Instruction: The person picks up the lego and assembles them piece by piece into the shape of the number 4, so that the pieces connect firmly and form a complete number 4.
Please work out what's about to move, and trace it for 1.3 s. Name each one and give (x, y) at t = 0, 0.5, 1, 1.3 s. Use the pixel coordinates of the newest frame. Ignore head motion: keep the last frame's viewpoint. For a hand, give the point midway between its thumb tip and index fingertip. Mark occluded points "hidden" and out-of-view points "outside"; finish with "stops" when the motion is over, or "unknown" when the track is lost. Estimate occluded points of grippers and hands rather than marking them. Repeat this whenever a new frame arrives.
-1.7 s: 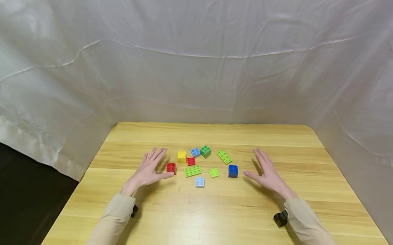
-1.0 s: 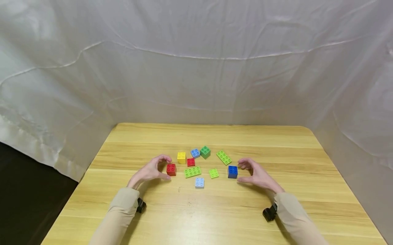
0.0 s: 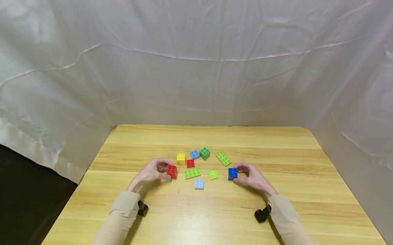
tall red square lego brick: (172, 171) (178, 171) (191, 169) (198, 167)
dark blue square lego brick: (233, 174) (231, 177) (227, 179) (225, 179)
left hand: (173, 172) (180, 172) (192, 168) (200, 167)

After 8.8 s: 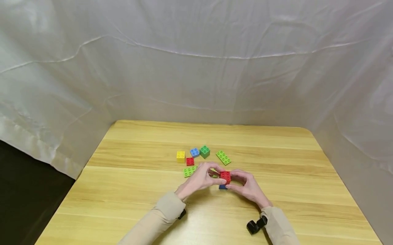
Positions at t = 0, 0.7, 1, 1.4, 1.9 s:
left hand: (227, 178) (227, 177) (222, 175) (211, 170) (206, 163)

